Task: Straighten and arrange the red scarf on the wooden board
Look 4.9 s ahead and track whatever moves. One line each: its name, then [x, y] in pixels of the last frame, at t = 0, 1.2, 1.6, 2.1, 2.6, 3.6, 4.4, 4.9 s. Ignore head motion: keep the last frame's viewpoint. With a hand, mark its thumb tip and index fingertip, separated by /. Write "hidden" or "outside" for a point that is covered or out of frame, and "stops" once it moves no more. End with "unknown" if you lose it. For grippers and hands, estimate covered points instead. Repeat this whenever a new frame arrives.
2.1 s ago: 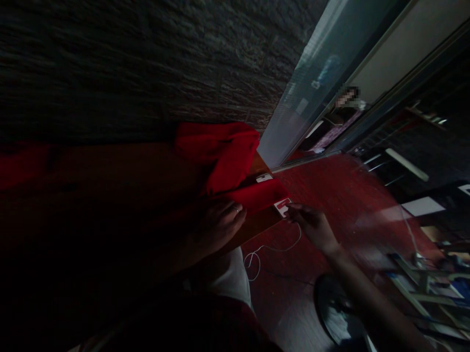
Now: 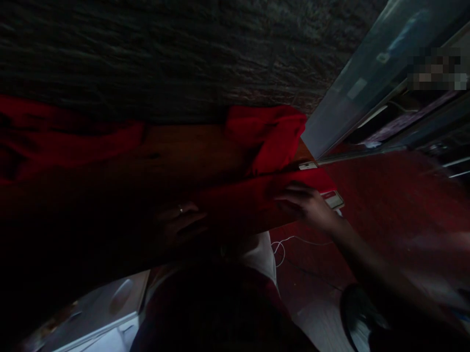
long red fringed scarf: [202, 203] [184, 205] stops
left hand: [200, 223]/[208, 216] [202, 226]/[218, 217] [202, 227]/[218, 217] [199, 225]/[213, 218] [199, 224]/[212, 218] [196, 223]/[216, 214] [188, 227]/[212, 218] [185, 224]/[206, 210]
right hand: [279, 203]/[270, 201] [274, 210]/[257, 203] [269, 211]/[255, 203] [274, 207]/[261, 199] [281, 203]/[269, 195] [287, 200]/[277, 190] [328, 185]/[324, 180] [339, 178]/[337, 172]

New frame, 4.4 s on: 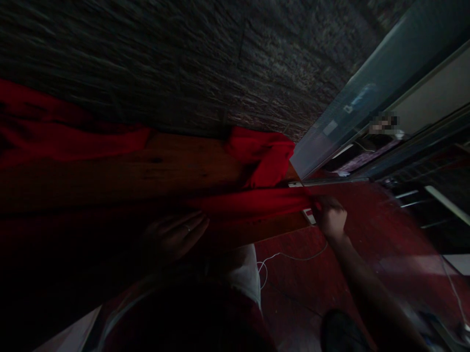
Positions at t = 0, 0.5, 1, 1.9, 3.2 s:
long red fringed scarf: [180, 210] [178, 210] [179, 212] [176, 216] [202, 205]
left hand: [187, 233]/[212, 225] [184, 230]/[206, 218] [183, 228]/[205, 215] [179, 226]/[204, 216] unknown
right hand: [314, 203]/[311, 199] [322, 198]/[321, 193] [323, 208]/[319, 203] unknown

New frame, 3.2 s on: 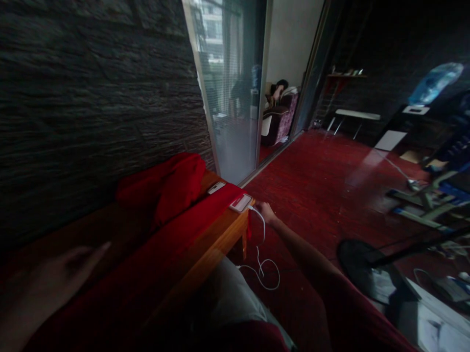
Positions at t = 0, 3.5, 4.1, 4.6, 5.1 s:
long red fringed scarf: [128, 282] hidden outside outside outside

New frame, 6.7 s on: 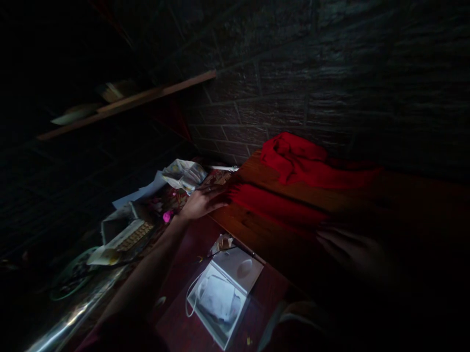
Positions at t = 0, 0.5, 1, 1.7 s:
long red fringed scarf: [342, 233] [358, 233] [357, 234] [351, 234]
left hand: [227, 205]/[229, 190] [260, 212]/[265, 204] unknown

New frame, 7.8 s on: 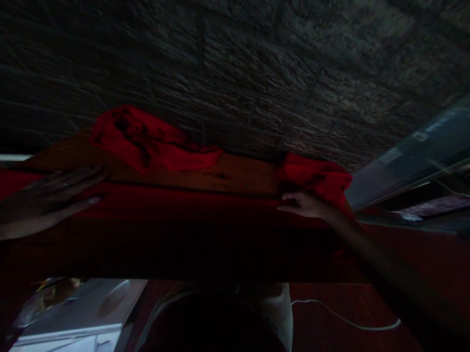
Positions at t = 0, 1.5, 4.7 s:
long red fringed scarf: [209, 207] [206, 208] [215, 234]
left hand: [85, 200]/[106, 177] [9, 196]/[2, 185] [65, 225]/[24, 182]
right hand: [279, 208]/[284, 209] [179, 216]/[186, 208] [262, 240]/[262, 212]

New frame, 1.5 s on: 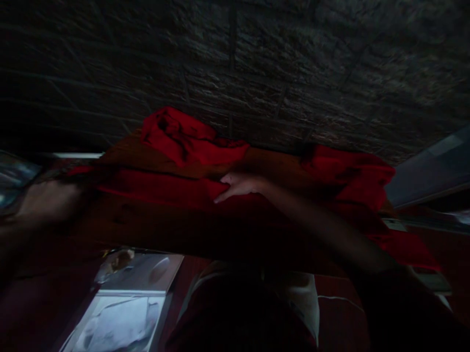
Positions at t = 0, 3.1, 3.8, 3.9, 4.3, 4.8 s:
long red fringed scarf: [235, 198] [248, 222] [271, 222] [261, 223] [257, 220] [256, 220]
left hand: [95, 183]/[88, 175] [138, 206]/[114, 171] [246, 235]/[258, 214] [246, 236]/[256, 224] [245, 234]/[259, 231] [263, 232]/[272, 231]
right hand: [215, 204]/[219, 197] [292, 230]/[293, 204] [320, 244]/[308, 234] [326, 245]/[314, 235] [317, 247]/[307, 238] [317, 247]/[307, 238]

